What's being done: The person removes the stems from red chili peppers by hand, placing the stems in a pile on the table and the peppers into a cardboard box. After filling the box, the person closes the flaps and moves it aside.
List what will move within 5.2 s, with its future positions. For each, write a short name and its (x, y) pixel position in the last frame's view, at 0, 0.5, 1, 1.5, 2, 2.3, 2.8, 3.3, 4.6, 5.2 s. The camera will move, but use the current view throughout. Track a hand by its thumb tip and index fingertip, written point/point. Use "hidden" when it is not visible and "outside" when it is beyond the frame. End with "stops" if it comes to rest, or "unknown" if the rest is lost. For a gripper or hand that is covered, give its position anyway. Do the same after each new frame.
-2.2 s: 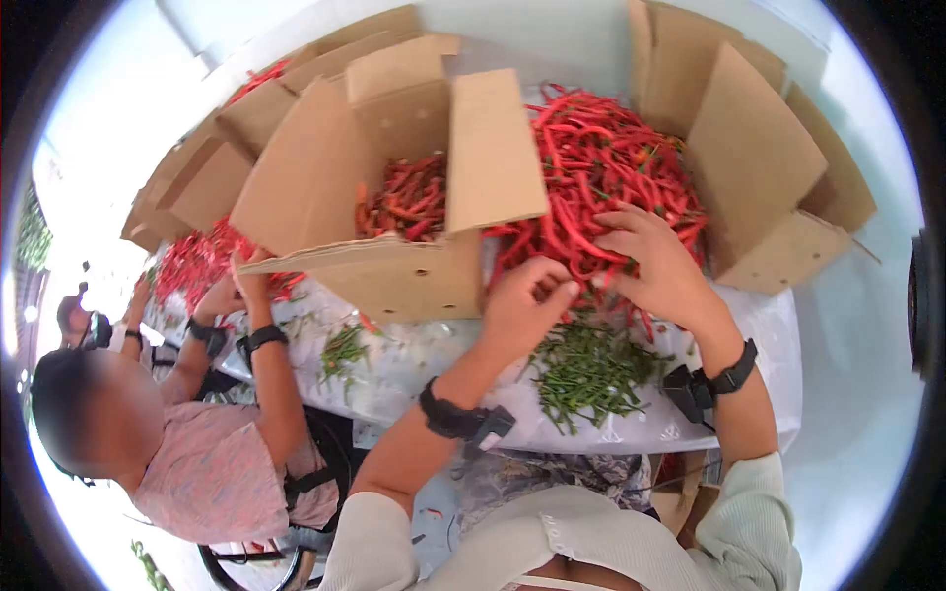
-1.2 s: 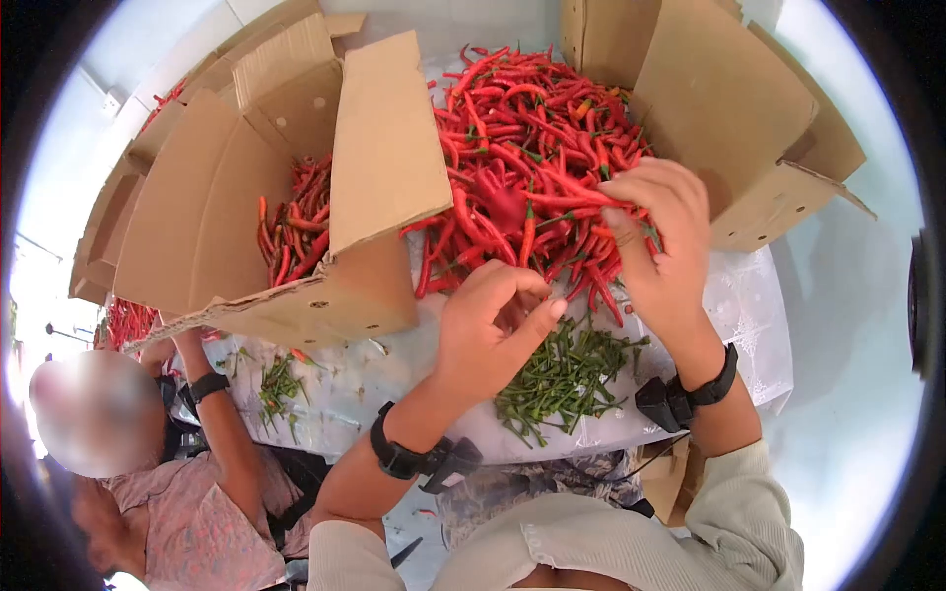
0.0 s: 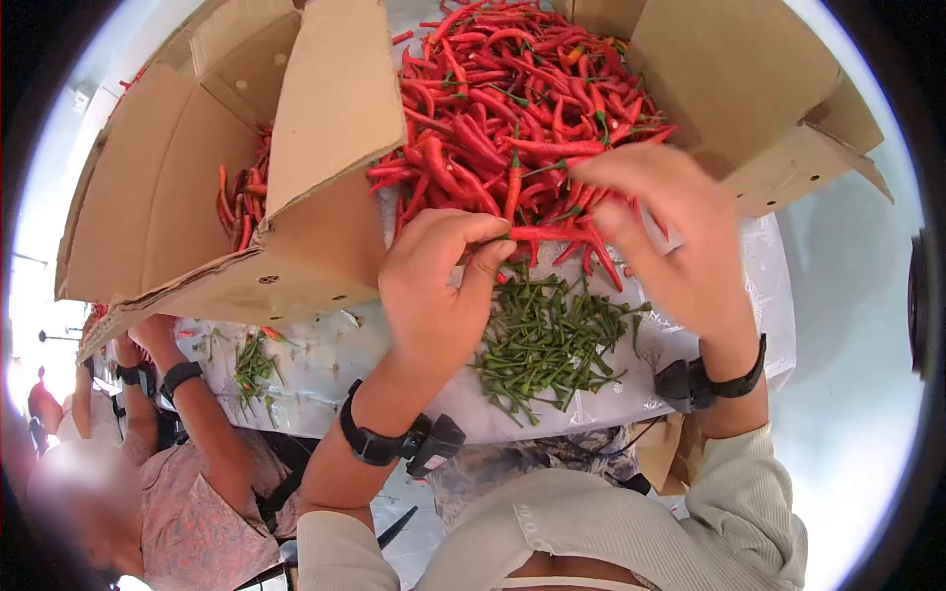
open cardboard box with dark red chilies: (251, 185) (251, 185) (251, 185) (251, 185) (251, 185) (251, 185) (251, 185) (251, 185) (184, 214) (245, 188)
bunch of red chili peppers: (544, 233) (550, 255) (639, 191) (641, 277) (569, 256) (555, 260) (564, 275) (619, 221) (630, 206) (635, 187)
left hand: (508, 243)/(497, 224) (522, 266)/(510, 253) (506, 253)/(493, 246) (515, 255)/(506, 251) (533, 272)/(520, 250) (526, 267)/(508, 258) (534, 297)/(517, 282) (143, 316)/(80, 262) (120, 367)/(112, 370) (204, 352)/(162, 327)
right hand: (607, 214)/(591, 173) (548, 271)/(541, 247) (623, 214)/(632, 193) (651, 296)/(649, 266) (564, 268)/(549, 248) (542, 283)/(536, 254) (560, 289)/(555, 277) (582, 222)/(584, 219) (593, 201)/(593, 197) (602, 188)/(609, 177)

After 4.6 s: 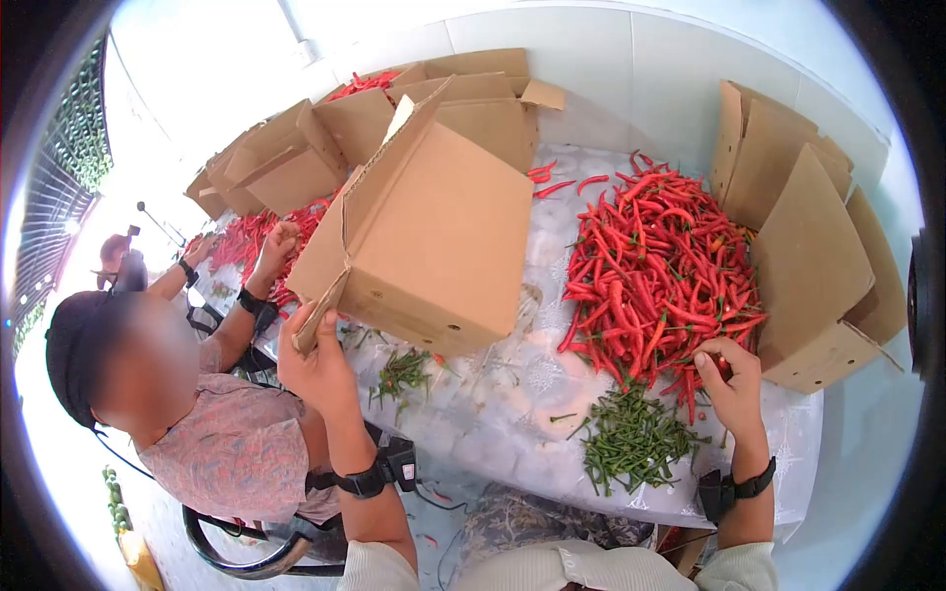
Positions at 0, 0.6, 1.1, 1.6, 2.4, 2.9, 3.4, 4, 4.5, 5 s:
open cardboard box with dark red chilies: (421, 236) (499, 256) stops
bunch of red chili peppers: (720, 365) (726, 354) (711, 332) (757, 353) (712, 384) (730, 352) (719, 370) (702, 386) (702, 394) (729, 351)
left hand: (328, 309)/(311, 306) (463, 348)/(446, 316) (676, 383)/(686, 348) (664, 342)/(658, 318) (678, 373)/(667, 369) (653, 352)/(646, 341) (676, 382)/(666, 369) (667, 368)/(663, 361) (670, 369)/(665, 370) (644, 375)/(620, 366)
right hand: (701, 357)/(702, 354) (708, 350)/(713, 344) (697, 330)/(703, 310) (729, 325)/(737, 316) (695, 363)/(698, 343) (705, 337)/(711, 348) (689, 358)/(690, 353) (670, 383)/(683, 373) (670, 393)/(679, 383) (709, 340)/(711, 338)

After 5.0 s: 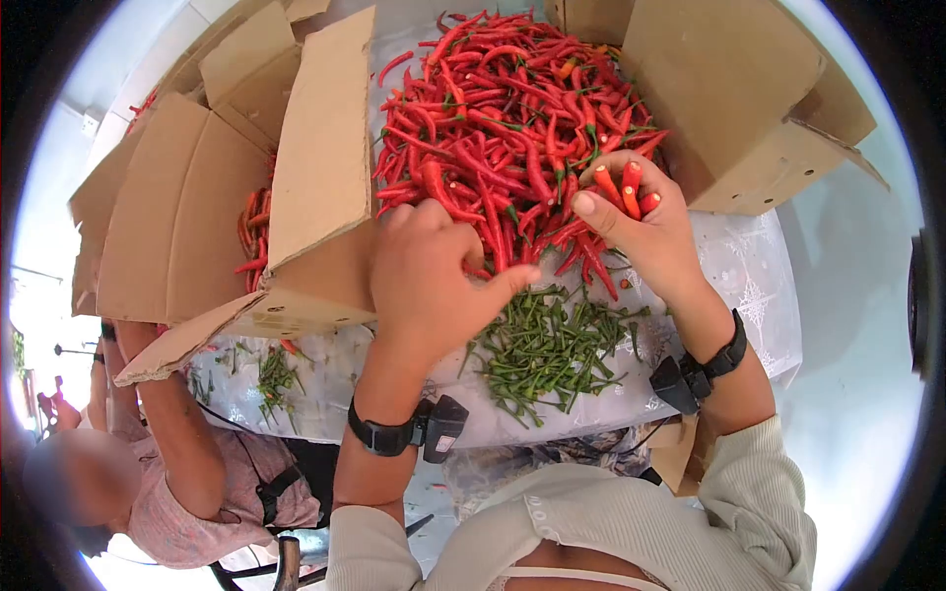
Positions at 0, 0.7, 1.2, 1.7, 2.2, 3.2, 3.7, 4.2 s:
bunch of red chili peppers: (624, 192) (620, 262) (584, 282) (589, 283) (627, 202) (625, 197) (633, 201) (637, 191)
left hand: (510, 267)/(469, 269) (531, 268)/(521, 258) (533, 261)/(521, 257) (534, 279)/(519, 281) (475, 220)/(453, 239) (487, 217)/(485, 195) (508, 235)/(527, 208) (542, 226)/(543, 189)
right hand: (582, 187)/(588, 182) (578, 255)/(576, 222) (552, 285)/(544, 245) (547, 301)/(549, 272) (584, 191)/(578, 199) (618, 161)/(603, 168) (584, 190)/(590, 189) (606, 158)/(605, 156)

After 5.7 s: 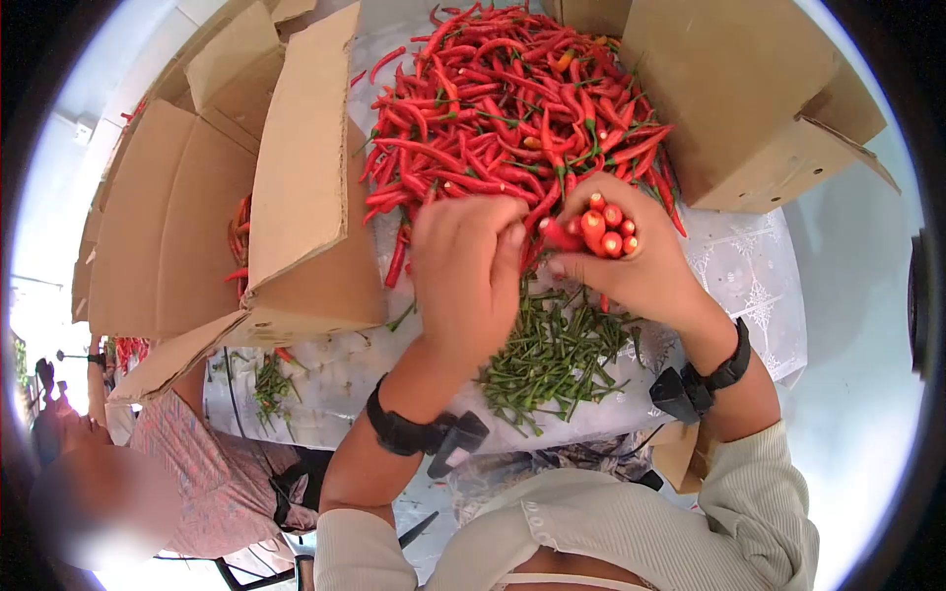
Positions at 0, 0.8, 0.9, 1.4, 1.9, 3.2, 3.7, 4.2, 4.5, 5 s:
bunch of red chili peppers: (603, 232) (598, 245) (591, 252) (622, 208) (644, 201) (592, 264) (624, 218) (626, 217) (604, 224) (587, 252)
left hand: (517, 232)/(519, 207) (535, 262)/(526, 240) (534, 260)/(531, 228) (496, 234)/(507, 206) (475, 221)/(457, 202) (513, 246)/(515, 246) (433, 210)/(409, 195) (461, 215)/(463, 203) (524, 246)/(523, 231) (541, 271)/(536, 258)
right hand: (556, 265)/(567, 222) (548, 274)/(562, 239) (553, 283)/(565, 249) (573, 230)/(596, 193) (589, 216)/(608, 179) (551, 283)/(559, 248) (605, 191)/(593, 169) (597, 203)/(591, 166) (559, 244)/(565, 200) (547, 293)/(557, 247)

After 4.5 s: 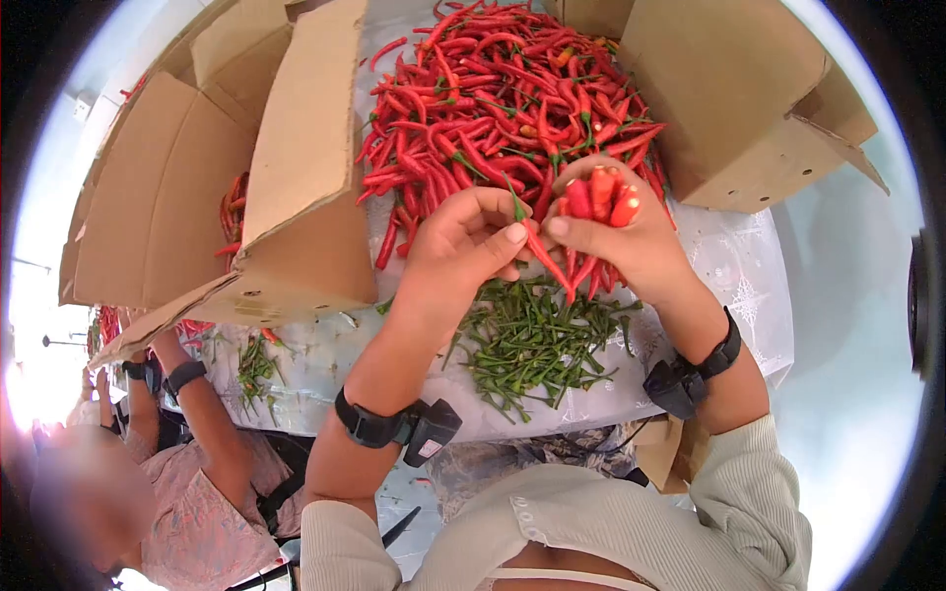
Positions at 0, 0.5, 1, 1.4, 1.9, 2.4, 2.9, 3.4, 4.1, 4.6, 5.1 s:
bunch of red chili peppers: (599, 207) (582, 234) (579, 255) (612, 197) (603, 213) (617, 200) hidden hidden hidden hidden hidden
small bunch of red chili peppers: hidden hidden hidden hidden hidden hidden hidden hidden hidden (520, 236) (559, 231)
left hand: (521, 225)/(519, 212) (536, 250)/(531, 238) (519, 244)/(519, 242) (485, 230)/(492, 208) (539, 264)/(548, 264) (554, 264)/(551, 234) (506, 221)/(486, 196) (498, 222)/(482, 196) (526, 255)/(505, 213) (531, 241)/(521, 234) (525, 231)/(518, 246)
right hand: (555, 224)/(561, 184) (542, 273)/(552, 228) (542, 290)/(545, 245) (565, 218)/(582, 178) (572, 200)/(567, 186) (582, 202)/(594, 159) unknown

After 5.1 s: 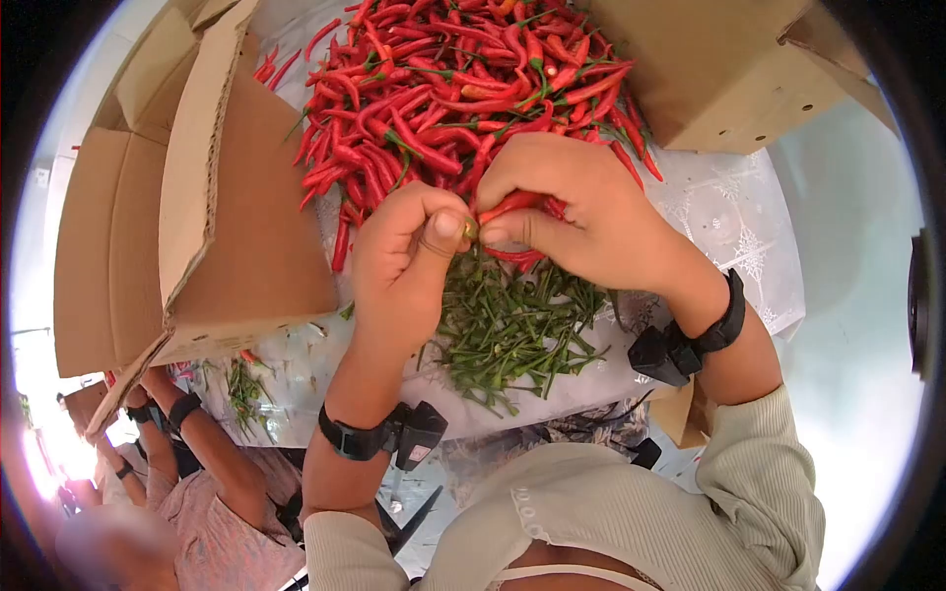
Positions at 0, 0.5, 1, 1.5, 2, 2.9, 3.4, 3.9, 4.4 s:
small bunch of red chili peppers: (511, 205) (554, 235) (542, 207) (524, 221) (555, 191) (512, 233) (557, 200) (551, 210) (543, 243)
left hand: (469, 213)/(467, 229) (412, 206)/(434, 208) (477, 216)/(467, 215) (477, 234)/(462, 230) (481, 254)/(472, 241) (460, 242)/(456, 227) (456, 244)/(449, 236) (479, 239)/(471, 217) (496, 274)/(487, 262)
right hand: (496, 233)/(502, 208) (550, 252)/(548, 228) (503, 227)/(498, 208) (494, 254)/(505, 244) (537, 216)/(528, 210) (516, 243)/(502, 221) (544, 240)/(538, 217) (542, 223)/(526, 203) (532, 260)/(529, 247)

